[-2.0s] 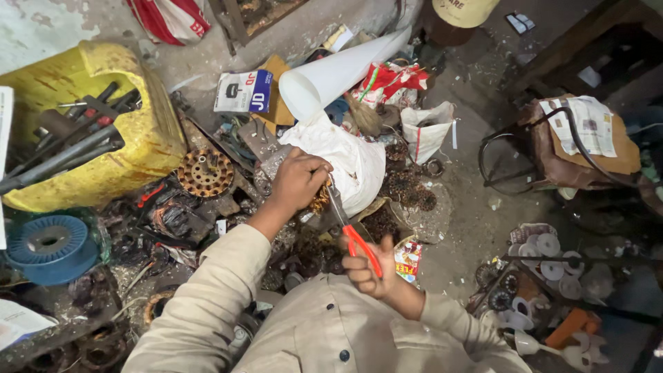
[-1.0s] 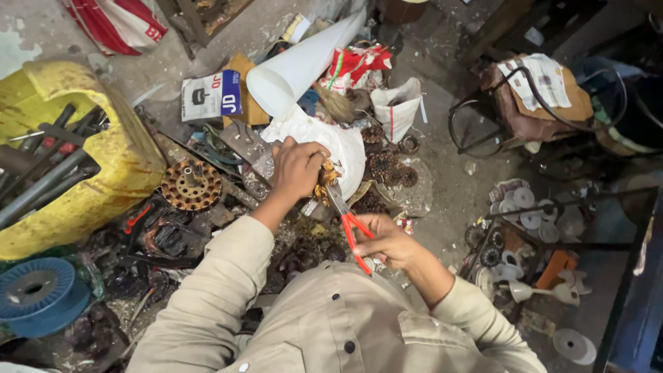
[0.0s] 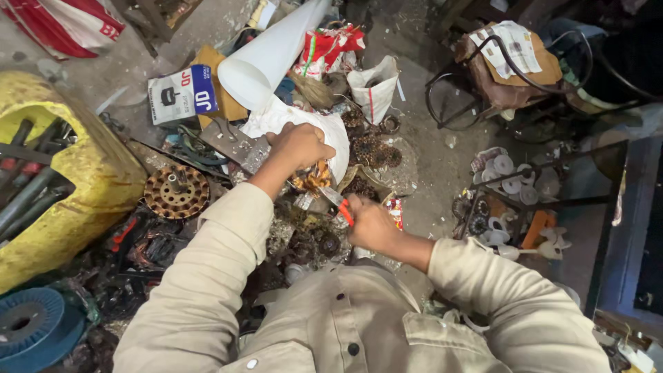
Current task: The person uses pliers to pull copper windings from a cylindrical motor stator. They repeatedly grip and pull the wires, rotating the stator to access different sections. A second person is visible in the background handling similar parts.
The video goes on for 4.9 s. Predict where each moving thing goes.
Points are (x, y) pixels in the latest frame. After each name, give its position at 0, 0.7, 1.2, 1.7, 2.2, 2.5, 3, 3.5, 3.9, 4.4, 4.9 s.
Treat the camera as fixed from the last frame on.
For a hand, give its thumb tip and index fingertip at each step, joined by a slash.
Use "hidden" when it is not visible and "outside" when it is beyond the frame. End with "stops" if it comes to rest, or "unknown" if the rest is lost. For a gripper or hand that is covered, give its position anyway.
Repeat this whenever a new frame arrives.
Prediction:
red-handled long-nose pliers: (343, 206) (330, 212) (333, 210) (327, 209) (330, 212) (329, 216) (329, 196) (343, 200) (327, 196) stops
copper-wound motor stator with shaft: (311, 174) (302, 177) (306, 172) (303, 168) (301, 173) (297, 179) (299, 170) (292, 177) stops
left hand: (330, 157)/(320, 152) (321, 157)/(308, 155) (320, 148)/(309, 148) (317, 146)/(308, 143) (317, 151)/(303, 150) (310, 153)/(299, 153) (321, 178)/(300, 157) (284, 149)/(289, 149) (291, 153)/(293, 152) stops
right hand: (351, 232)/(350, 205) (360, 222)/(312, 224) (338, 236)/(330, 223) (331, 235)/(329, 224) (358, 245)/(337, 222) (347, 242)/(341, 221) (350, 232)/(324, 211) (376, 234)/(340, 214) (360, 227)/(330, 214) (340, 209)/(331, 197) (338, 214)/(334, 212)

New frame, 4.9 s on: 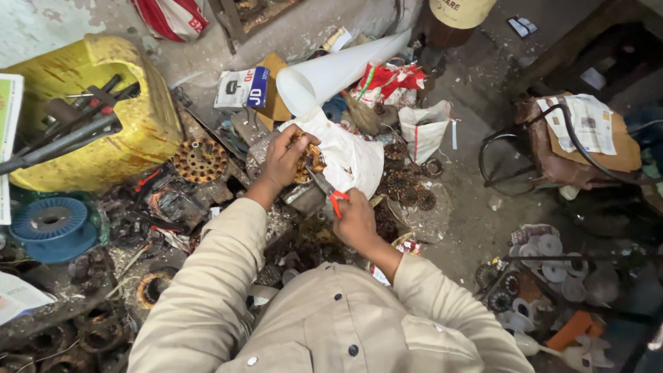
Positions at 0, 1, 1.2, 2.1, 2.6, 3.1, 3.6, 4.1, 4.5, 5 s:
red-handled long-nose pliers: (334, 194) (367, 138) (360, 135) (354, 132) (362, 136) (370, 140) (378, 143) (397, 168) (411, 183) (386, 136)
copper-wound motor stator with shaft: (306, 164) (319, 161) (320, 155) (315, 155) (314, 161) (313, 167) (337, 157) (361, 164) (367, 151) (364, 153)
small clump of copper wire: (315, 159) (289, 150) (225, 233) (187, 351) hidden hidden hidden hidden hidden hidden
left hand: (306, 138)/(312, 142) (302, 155)/(293, 145) (232, 236)/(232, 222) (188, 348)/(185, 343) outside outside (193, 191)/(194, 157) (347, 180)/(381, 143) (357, 179)/(372, 128) (365, 176)/(357, 127)
right hand: (339, 216)/(337, 213) (355, 161)/(354, 148) (347, 151)/(347, 142) (352, 148)/(348, 140) unknown

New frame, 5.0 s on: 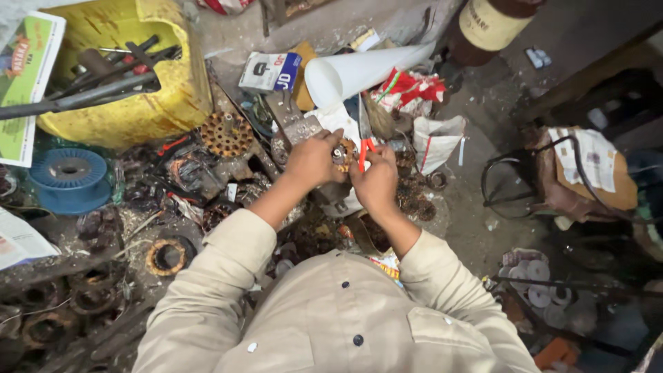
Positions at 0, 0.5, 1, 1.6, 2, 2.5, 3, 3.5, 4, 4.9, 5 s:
red-handled long-nose pliers: (366, 143) (380, 156) (375, 152) (374, 150) (386, 183) (365, 170) (366, 163) (381, 189) (372, 208) stops
left hand: (340, 178)/(339, 130) (346, 180)/(335, 127) (336, 186)/(336, 131) (335, 186)/(335, 132) (336, 185)/(333, 132) (336, 183)/(332, 131) (335, 184)/(334, 131) (336, 186)/(340, 133) (335, 185)/(336, 133) (341, 192)/(337, 139) (343, 191)/(338, 139)
right hand: (354, 164)/(361, 157) (366, 172)/(367, 175) (358, 167)/(363, 166) (357, 165)/(364, 163) (364, 191)/(370, 188) (349, 177)/(352, 177) (349, 177)/(360, 170) (370, 215)/(371, 203) (385, 240)/(376, 211) (388, 222)/(385, 204) (386, 219)/(382, 202)

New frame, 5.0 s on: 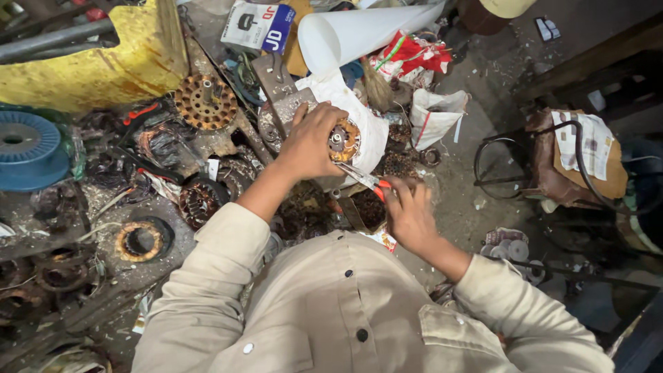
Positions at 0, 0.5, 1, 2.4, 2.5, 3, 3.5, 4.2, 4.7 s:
red-handled long-nose pliers: (378, 185) (378, 185) (380, 182) (388, 174) (387, 172) (387, 157) (364, 193) (365, 186) (367, 184)
right hand: (388, 203)/(386, 185) (394, 210)/(392, 196) (396, 211)/(389, 192) (426, 203)/(401, 195) (427, 196)/(401, 192) (417, 171)/(406, 176) (379, 207)/(382, 201) (368, 212)/(364, 180) (370, 181)/(366, 193)

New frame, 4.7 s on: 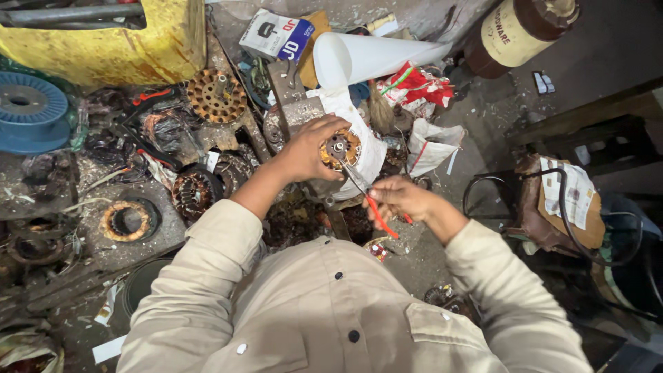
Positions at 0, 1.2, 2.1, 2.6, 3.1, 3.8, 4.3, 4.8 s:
red-handled long-nose pliers: (370, 195) (378, 194) (393, 199) (388, 184) (402, 184) (394, 175) (384, 180) (390, 184)
left hand: (338, 179)/(348, 124) (341, 178)/(348, 122) (345, 164)/(340, 119) (341, 161)/(345, 117) (349, 162)/(345, 120) (345, 168)/(347, 118) (341, 172)/(347, 120) (336, 172)/(347, 121)
right hand: (373, 192)/(367, 204) (389, 192)/(375, 200) (403, 216)/(402, 198) (402, 201)/(401, 182) (418, 200)/(412, 183) (407, 188)/(408, 174) (399, 189)/(397, 179) (405, 199)/(403, 185)

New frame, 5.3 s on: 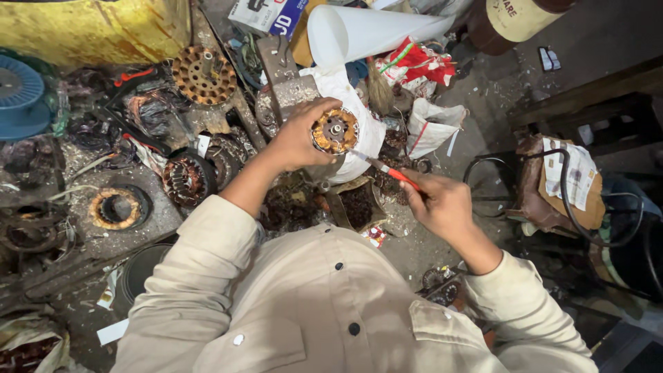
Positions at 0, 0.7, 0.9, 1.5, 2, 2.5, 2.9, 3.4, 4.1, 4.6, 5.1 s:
red-handled long-nose pliers: (392, 172) (397, 141) (381, 128) (378, 113) (405, 163) (373, 186) (375, 185) (366, 181) (375, 174) (369, 179) (363, 183)
left hand: (330, 161)/(337, 104) (334, 162)/(339, 107) (335, 155)/(338, 128) (289, 131)/(279, 92) (337, 152)/(337, 143) (329, 155)/(326, 149) (341, 159)/(358, 104) (346, 157)/(360, 114) (341, 162)/(362, 113) (345, 159)/(364, 112) (344, 157)/(362, 113)
right hand: (403, 184)/(404, 169) (409, 160)/(407, 155) (381, 146)/(381, 146) (361, 133)/(364, 136) (393, 186)/(396, 191) (385, 208)/(386, 209) (390, 202)/(402, 213) (372, 200)/(374, 205) (411, 220)/(387, 197) (393, 218)/(379, 200) (370, 216)/(363, 199)

